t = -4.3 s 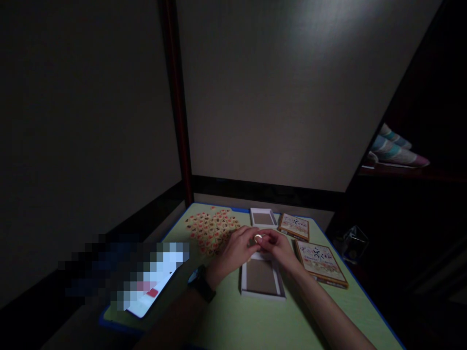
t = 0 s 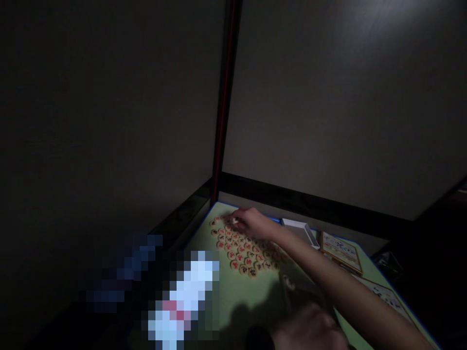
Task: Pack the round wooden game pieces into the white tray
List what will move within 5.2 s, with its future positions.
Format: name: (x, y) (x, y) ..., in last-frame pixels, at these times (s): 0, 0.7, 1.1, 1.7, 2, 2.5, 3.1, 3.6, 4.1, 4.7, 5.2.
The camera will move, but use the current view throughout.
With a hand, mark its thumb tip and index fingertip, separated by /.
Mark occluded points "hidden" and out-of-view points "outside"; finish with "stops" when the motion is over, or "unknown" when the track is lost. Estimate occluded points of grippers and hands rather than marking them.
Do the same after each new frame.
round wooden game piece: (234, 222) (314, 279) (316, 278) (318, 277) (315, 279) (306, 286) (295, 284) (297, 285) (296, 285) (298, 284) (300, 286)
round wooden game piece: hidden hidden hidden (300, 262) (305, 274) hidden hidden hidden hidden hidden hidden
left hand: outside (301, 262)/(304, 270) (313, 273)/(308, 269) (307, 265)/(301, 251) (318, 277)/(310, 272) (288, 252)/(288, 263) (292, 289)/(284, 282) (292, 291)/(287, 280) (289, 286)/(287, 281) (290, 286)/(286, 280) (275, 243)/(275, 242)
right hand: (238, 224)/(231, 223) (317, 285)/(307, 273) (317, 282)/(308, 271) (319, 281)/(311, 271) (314, 284)/(307, 274) (305, 290)/(306, 289) (299, 293)/(294, 283) (302, 291)/(294, 281) (302, 289)/(292, 278) (306, 291)/(295, 273) (328, 282)/(314, 266)

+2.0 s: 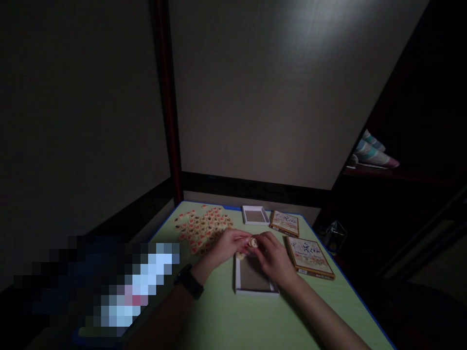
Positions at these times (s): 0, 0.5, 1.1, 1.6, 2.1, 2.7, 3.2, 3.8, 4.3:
round wooden game piece: (254, 242) (252, 252) (246, 253) stops
left hand: (254, 240)/(255, 240) (238, 228)/(239, 238) (242, 256)/(238, 254) (242, 258)/(240, 252) (241, 255)/(241, 253) (241, 256)/(240, 252) (229, 224)/(231, 224) (225, 216)/(229, 215) (224, 217)/(230, 217)
right hand: (254, 246)/(250, 241) (251, 255)/(254, 255) (249, 259)/(246, 253) (251, 257)/(246, 252) (252, 256)/(245, 250) (255, 257)/(247, 245) (267, 244)/(258, 235) (269, 240)/(262, 237) (269, 241)/(261, 237)

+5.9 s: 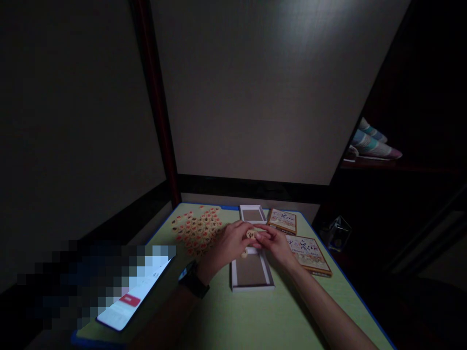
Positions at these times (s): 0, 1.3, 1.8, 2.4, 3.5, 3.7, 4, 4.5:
round wooden game piece: (251, 234) (247, 255) (244, 266) (247, 245) (236, 261) (236, 261) (235, 261) (237, 256)
left hand: (251, 237)/(256, 232) (247, 264)/(245, 256) (242, 272)/(240, 268) (246, 246)/(250, 238) (228, 233)/(223, 241) (230, 252)/(225, 264) (228, 260)/(225, 269) (227, 262)/(227, 270)

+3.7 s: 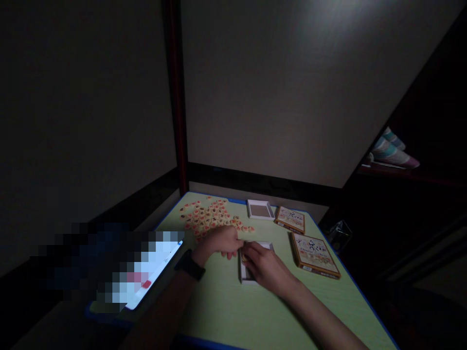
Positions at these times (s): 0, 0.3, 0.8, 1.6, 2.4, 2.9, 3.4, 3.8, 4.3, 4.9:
round wooden game piece: (245, 254) (244, 255) (246, 250) (248, 251) (255, 263) (245, 251) stops
left hand: (239, 245)/(234, 256) (237, 252)/(234, 261) (235, 255)/(235, 262) (239, 261)/(233, 262) (240, 260)/(235, 258) (242, 263)/(232, 262) (243, 263)/(232, 262) (240, 261)/(232, 259) outside/(271, 335) (287, 321)/(283, 315)
right hand: (247, 262)/(240, 257) (246, 259)/(241, 253) (253, 254)/(246, 250) (253, 255)/(248, 257) (264, 268)/(255, 272) (248, 257)/(243, 253) (250, 258)/(243, 250) (261, 252)/(253, 238) (257, 252)/(249, 241) (264, 229)/(260, 226)

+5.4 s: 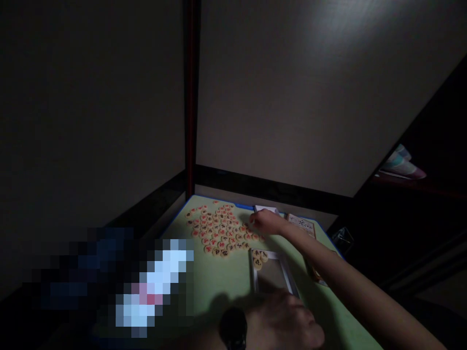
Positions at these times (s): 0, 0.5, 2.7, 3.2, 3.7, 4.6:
round wooden game piece: hidden hidden hidden (206, 210) (223, 206) (285, 235)
right hand: (258, 224)/(250, 226) (255, 222)/(247, 222) (218, 213)/(214, 212) (212, 215)/(205, 215) (226, 209)/(219, 204) (287, 241)/(284, 229)

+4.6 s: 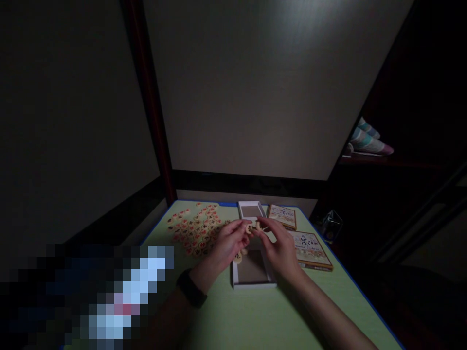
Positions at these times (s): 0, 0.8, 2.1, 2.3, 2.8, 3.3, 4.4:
round wooden game piece: (256, 226) (254, 236) (245, 259) stops
left hand: (251, 227)/(250, 224) (253, 229)/(250, 230) (230, 231)/(226, 237) (231, 233)/(227, 239) (232, 237)/(228, 241) (233, 237)/(230, 243) (198, 225)/(199, 225)
right hand: (258, 230)/(255, 220) (254, 239)/(252, 234) (250, 262)/(241, 257) (252, 261)/(242, 255) (252, 259)/(244, 256) (254, 258)/(246, 252) (256, 239)/(253, 238)

